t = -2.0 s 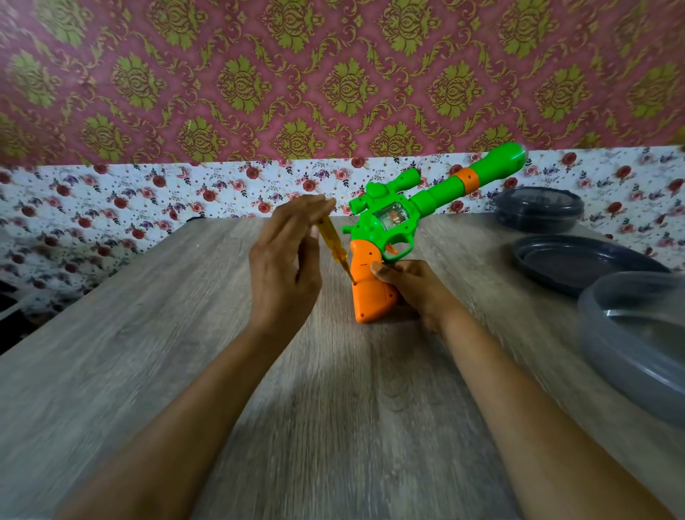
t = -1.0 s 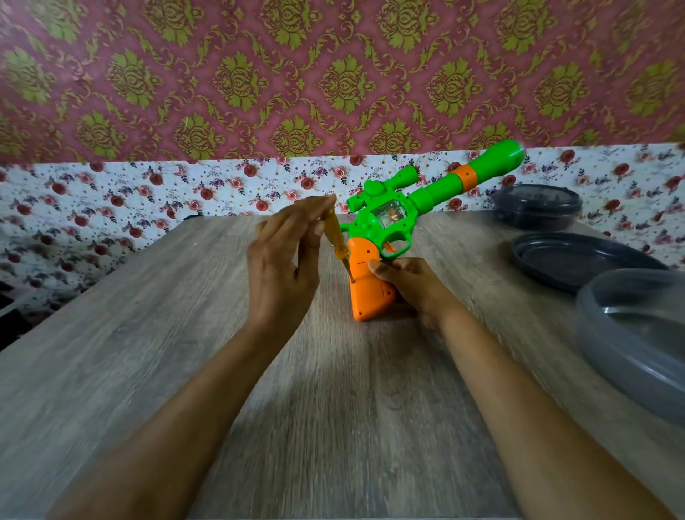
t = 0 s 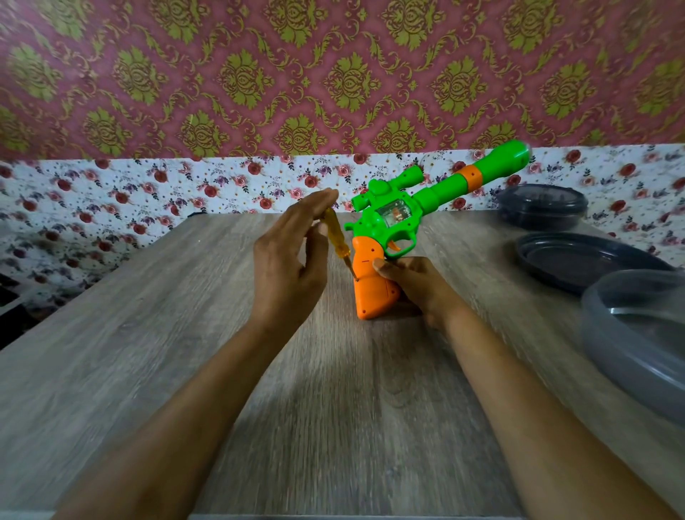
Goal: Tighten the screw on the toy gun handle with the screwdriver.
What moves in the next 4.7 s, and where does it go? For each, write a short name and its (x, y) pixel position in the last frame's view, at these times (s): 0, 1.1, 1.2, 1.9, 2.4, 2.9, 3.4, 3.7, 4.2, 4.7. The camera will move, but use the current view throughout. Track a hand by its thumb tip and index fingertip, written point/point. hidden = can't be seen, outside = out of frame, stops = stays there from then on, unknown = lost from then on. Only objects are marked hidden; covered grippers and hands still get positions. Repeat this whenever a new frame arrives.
green and orange toy gun: (407, 210) (405, 210) (404, 209) (380, 225) (361, 252) (363, 260) (362, 262) (360, 261) (215, 257) (215, 257)
yellow screwdriver: (340, 243) (344, 238) (344, 238) (297, 242) (302, 259) (306, 275) (319, 279) (327, 281) hidden hidden
left hand: (320, 218)/(331, 188) (358, 233)/(341, 179) (358, 237)/(347, 188) (313, 236)/(300, 206) (330, 267)/(324, 250) (324, 270)/(326, 259) (343, 275)/(323, 252) (349, 287)/(330, 263) (215, 296)/(205, 275) (148, 289)/(141, 265)
right hand: (371, 262)/(368, 272) (370, 261)/(368, 273) (365, 261)/(367, 272) (348, 271)/(351, 272) (333, 289)/(333, 283) (336, 290)/(349, 298) (364, 283)/(366, 250) (359, 282)/(361, 252) (239, 289)/(246, 256) (186, 285)/(196, 256)

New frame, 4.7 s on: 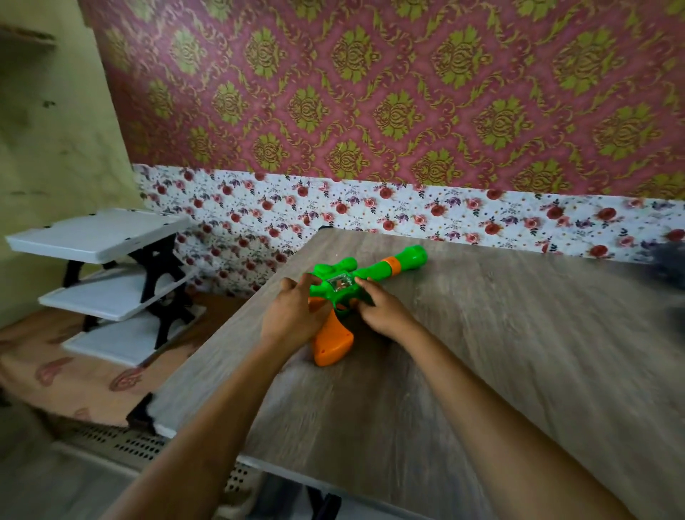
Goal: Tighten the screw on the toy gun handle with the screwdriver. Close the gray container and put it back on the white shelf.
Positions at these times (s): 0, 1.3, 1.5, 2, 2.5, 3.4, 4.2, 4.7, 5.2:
yellow screwdriver: hidden outside outside (630, 224) (513, 337) (567, 323) (552, 331) (566, 338) (511, 307)
large translucent gray container base: hidden outside outside outside outside outside outside outside (633, 390)
large dark gray lid: hidden outside outside (674, 245) (666, 358) outside outside outside (635, 331)
left hand: (328, 299)/(319, 277) outside outside (648, 225)/(627, 231) (531, 317)/(536, 327) (610, 324)/(582, 349) (596, 336)/(582, 351) (634, 350)/(590, 357) (572, 310)/(553, 318)
right hand: (351, 300)/(355, 274) outside outside outside outside outside outside outside outside

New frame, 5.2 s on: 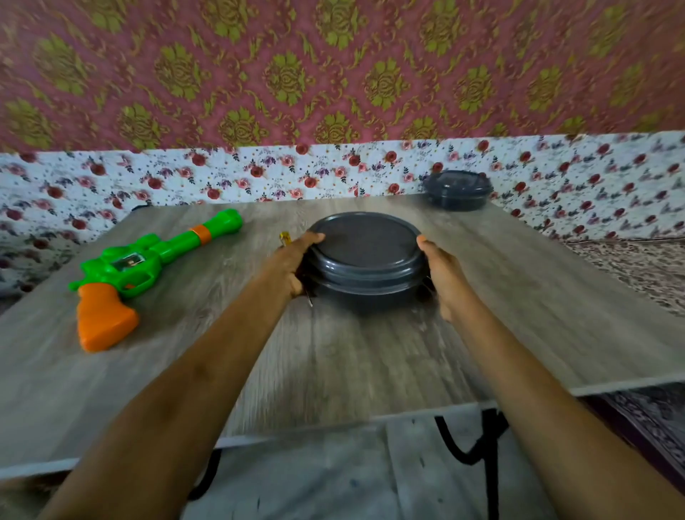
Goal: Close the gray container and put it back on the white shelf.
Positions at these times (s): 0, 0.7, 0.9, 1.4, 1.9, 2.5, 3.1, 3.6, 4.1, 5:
yellow screwdriver: (289, 248) (282, 195) (271, 180) (296, 180) (312, 186) (272, 179) outside outside outside outside
large translucent gray container base: (366, 287) (347, 224) (340, 214) (356, 207) (365, 215) (335, 209) (118, 221) outside outside outside
large dark gray lid: (365, 244) (348, 183) (343, 169) (360, 169) (367, 184) (332, 174) (108, 168) outside outside outside
small lidded gray container: (457, 189) (457, 189) (457, 189) (457, 189) (454, 187) (435, 181) (255, 166) (135, 163) outside outside
left hand: (330, 239)/(326, 249) (315, 181)/(313, 194) (308, 165)/(301, 184) (331, 165)/(319, 180) (341, 177)/(329, 189) (303, 170)/(292, 180) (52, 174)/(42, 184) outside outside outside
right hand: (415, 237)/(409, 245) (400, 175)/(394, 185) (422, 167)/(423, 183) (451, 186)/(451, 203) (455, 178)/(464, 205) (439, 170)/(455, 196) (255, 160)/(264, 173) (134, 152)/(148, 169) outside outside

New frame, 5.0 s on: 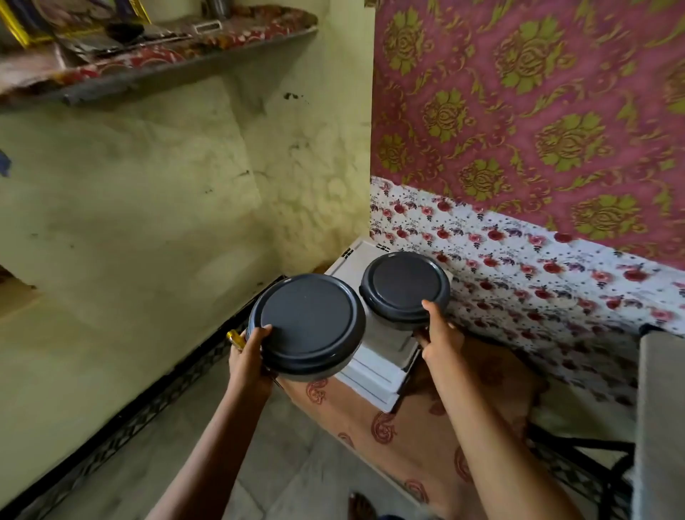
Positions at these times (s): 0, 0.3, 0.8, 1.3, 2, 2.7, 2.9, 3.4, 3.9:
yellow screwdriver: (240, 343) (244, 319) (240, 312) (222, 351) (316, 337) (324, 351) (300, 334) (288, 266) (341, 269)
large translucent gray container base: (308, 370) (303, 346) (296, 344) (258, 404) (342, 372) hidden hidden hidden hidden
large dark gray lid: (307, 321) (305, 302) (300, 301) (275, 357) (348, 356) (352, 346) stops
left hand: (272, 328)/(266, 326) (274, 308)/(268, 309) (269, 304)/(265, 304) (247, 352)/(249, 346) (331, 333)/(328, 333) (324, 329)/(329, 325) (307, 332)/(309, 332) (289, 273)/(291, 266) (330, 280)/(336, 277)
right hand: (419, 298)/(430, 313) (410, 287)/(416, 303) (414, 294)/(417, 305) (320, 375)/(320, 384) (377, 360)/(382, 360) (388, 364)/(389, 362) (364, 380)/(364, 376) (346, 302)/(355, 292) (375, 289)/(400, 285)

